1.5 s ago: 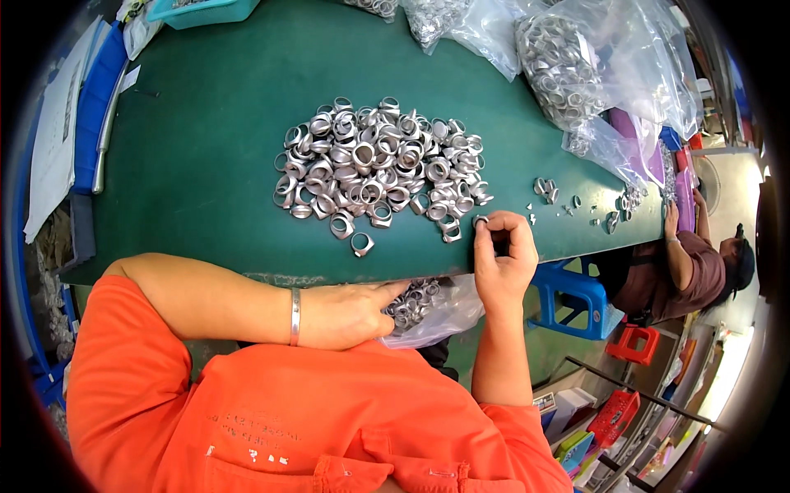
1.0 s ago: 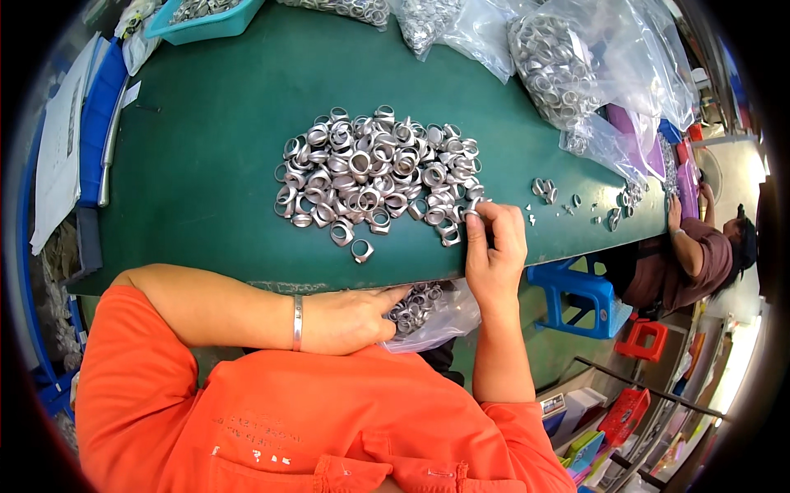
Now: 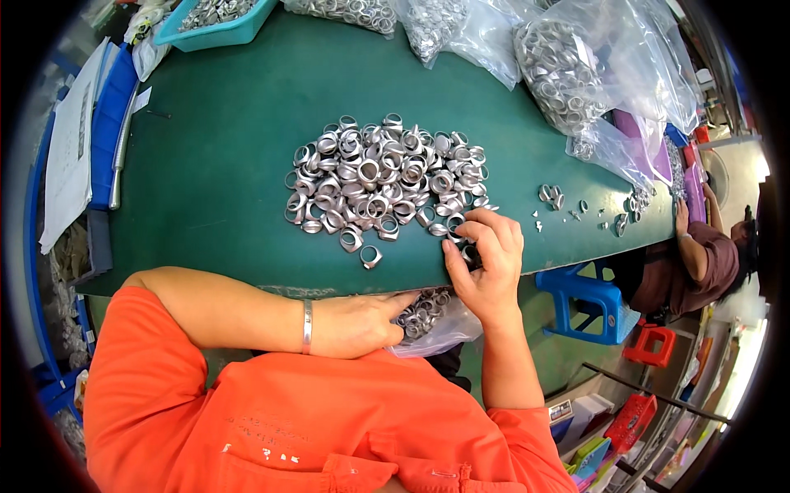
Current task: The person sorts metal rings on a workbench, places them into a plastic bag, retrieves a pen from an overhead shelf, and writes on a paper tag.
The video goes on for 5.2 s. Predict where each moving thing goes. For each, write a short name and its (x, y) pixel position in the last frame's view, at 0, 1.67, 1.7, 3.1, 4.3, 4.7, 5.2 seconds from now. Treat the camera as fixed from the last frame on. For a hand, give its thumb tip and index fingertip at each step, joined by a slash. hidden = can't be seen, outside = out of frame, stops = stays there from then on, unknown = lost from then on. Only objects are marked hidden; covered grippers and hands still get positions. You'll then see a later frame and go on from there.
handful of silver rings: hidden hidden hidden (467, 239) (478, 242) (482, 224) (450, 297)
right hand: (448, 246)/(459, 225) (469, 214)/(477, 203) (466, 212)/(473, 202) (450, 243)/(450, 214) (462, 233)/(481, 222) (467, 212)/(476, 195) (432, 299)/(436, 276)

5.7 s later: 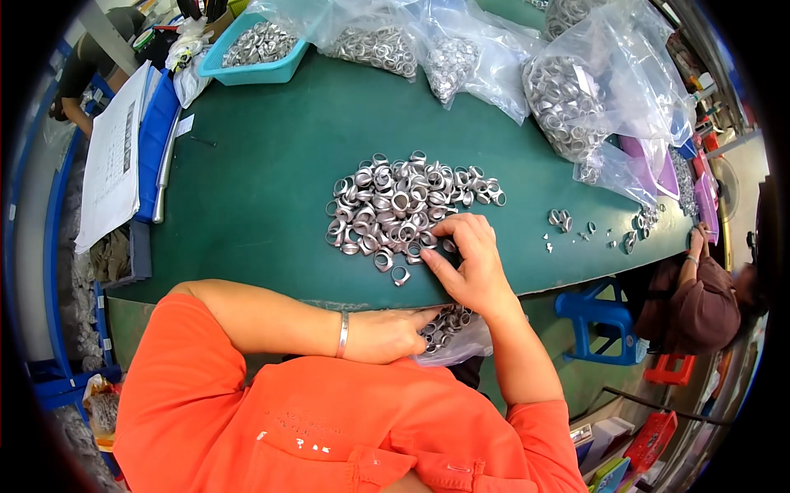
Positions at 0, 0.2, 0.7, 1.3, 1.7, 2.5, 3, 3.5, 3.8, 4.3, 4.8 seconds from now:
clear plastic bag of rings: (453, 335) (454, 334) (454, 337) (450, 345) (471, 322) (495, 330) (467, 333) (460, 337) (458, 338) (456, 339) (454, 344)
handful of silver rings: (436, 243) (448, 253) (433, 260) (440, 328) hidden hidden hidden hidden hidden hidden hidden
left hand: (405, 358)/(404, 350) (404, 359)/(401, 350) (410, 351)/(409, 344) (426, 349)/(428, 340) (451, 330)/(448, 324) (452, 340)/(453, 331) (408, 361)/(404, 354) stops
right hand: (434, 250)/(441, 235) (437, 256)/(447, 246) (425, 274)/(431, 251) (454, 344)/(451, 333) (416, 286)/(400, 268) (445, 275)/(434, 255) (516, 266)/(513, 255) (477, 282)/(481, 254) (463, 282)/(466, 244) (466, 273)/(463, 262) (441, 292)/(443, 265)

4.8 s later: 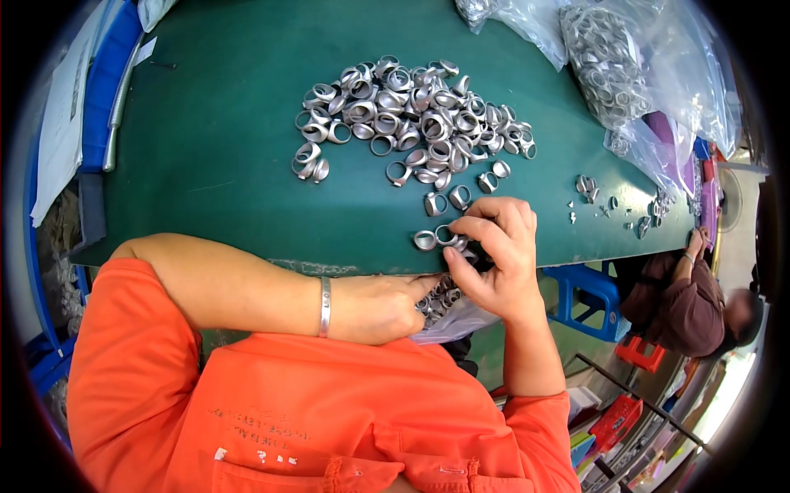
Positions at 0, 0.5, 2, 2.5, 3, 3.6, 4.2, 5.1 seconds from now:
clear plastic bag of rings: (453, 313) (435, 311) (454, 308) (465, 306) (460, 319) (467, 310) (465, 311) (463, 316)
handful of silver rings: (457, 242) (436, 301) hidden hidden hidden hidden hidden hidden
handful of silver rings: hidden hidden hidden hidden (439, 202) (463, 225) (468, 228) (449, 255)
right hand: (447, 254)/(455, 222) (442, 318)/(449, 311) (451, 232)/(460, 223) (473, 349)/(487, 347) (439, 246)/(426, 209) (507, 223)/(502, 208) (477, 250)/(491, 225) (445, 276)/(440, 248)

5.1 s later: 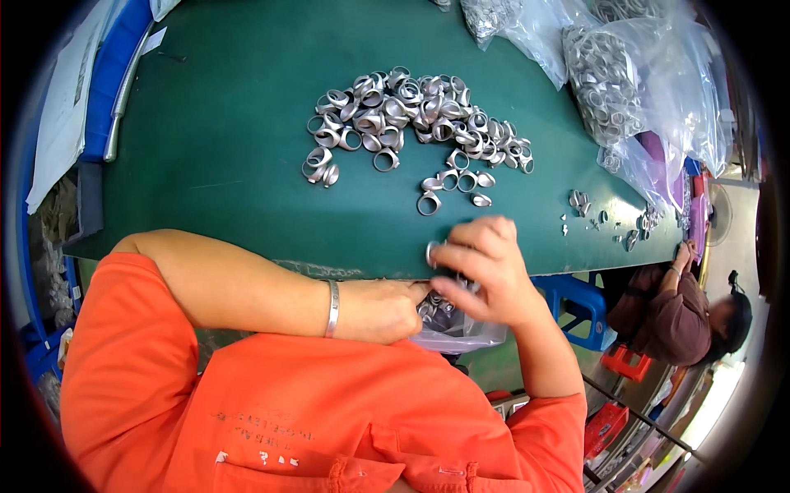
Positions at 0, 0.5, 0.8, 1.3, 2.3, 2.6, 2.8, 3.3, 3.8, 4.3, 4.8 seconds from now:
clear plastic bag of rings: (457, 320) (461, 314) (459, 313) (441, 327) (461, 310) (460, 313) (460, 312) (459, 312) (458, 313) (459, 307) (472, 309)
silver signet ring: hidden hidden hidden hidden hidden hidden hidden hidden hidden (431, 253) (161, 156)
handful of silver rings: (454, 187) (457, 189) (448, 191) (436, 315) hidden hidden hidden hidden hidden hidden hidden
left hand: (392, 338)/(386, 325) (398, 334)/(392, 321) (399, 337)/(389, 325) (394, 340)/(388, 328) (395, 335)/(394, 323) (398, 336)/(393, 325) (397, 335)/(393, 323) (401, 338)/(394, 324) (397, 339)/(390, 327) (408, 322)/(409, 308) (436, 333)/(445, 309)
right hand: (442, 282)/(439, 255) (476, 202)/(490, 179) (454, 205)/(454, 183) (440, 303)/(429, 296) (531, 201)/(529, 177) (487, 224)/(488, 207) (470, 233)/(466, 211) (469, 211)/(475, 202) (465, 208)/(478, 184) (440, 254)/(438, 242) (213, 128)/(188, 121)

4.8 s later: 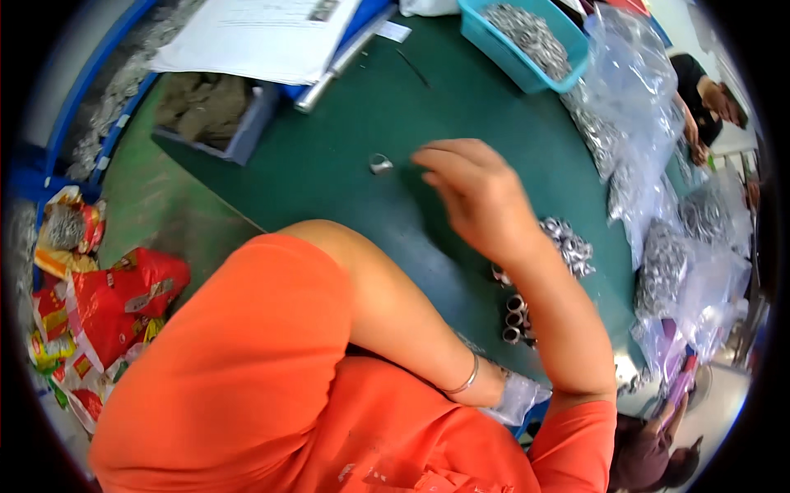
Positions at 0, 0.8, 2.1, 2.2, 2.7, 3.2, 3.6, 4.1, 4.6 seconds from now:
clear plastic bag of rings: (516, 397) (500, 396) (495, 395) (494, 395) (478, 395) (496, 393) (482, 393) (498, 391) (498, 394)
handful of silver rings: (518, 320) (518, 320) (550, 331) (552, 337) (505, 385) hidden hidden hidden hidden
handful of silver rings: hidden hidden hidden hidden hidden hidden hidden (529, 302) (542, 327)
left hand: (485, 406)/(493, 391) (447, 395)/(445, 385) (447, 393)/(446, 383) (446, 393)/(445, 383) (446, 396)/(446, 388) (444, 394)/(443, 383) (451, 399)/(445, 391) (462, 387)/(466, 374) (453, 396)/(454, 389)
right hand: (436, 181)/(425, 161) (576, 357)/(583, 347) (543, 343)/(554, 333) (541, 347)/(553, 335) (503, 398)/(507, 393) (553, 301)/(568, 294) (506, 386)/(516, 383) (527, 323)/(538, 299) (559, 351)/(567, 339)

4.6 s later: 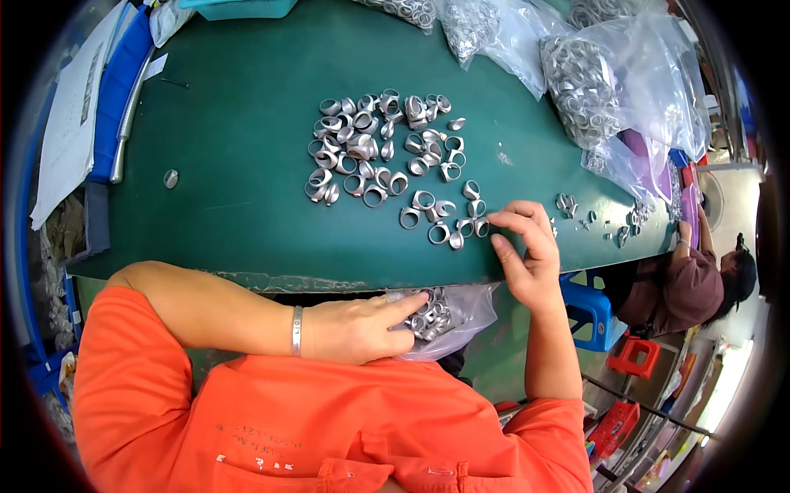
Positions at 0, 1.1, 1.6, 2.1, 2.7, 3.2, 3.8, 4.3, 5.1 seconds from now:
clear plastic bag of rings: (444, 322) (437, 318) (424, 325) (441, 316) (440, 316) (435, 317) (444, 319) stops
handful of silver rings: (454, 222) (462, 226) (427, 293) hidden hidden hidden hidden hidden hidden
handful of silver rings: hidden hidden (455, 168) (459, 178) (457, 176) (449, 255) hidden hidden hidden
right hand: (496, 239)/(493, 220) (446, 234)/(455, 203) (429, 305)/(431, 290) (453, 194)/(464, 169) (444, 176)/(444, 158) (437, 254)/(437, 242) (405, 239)/(407, 202) (405, 196)/(395, 176) (379, 208)/(376, 171)

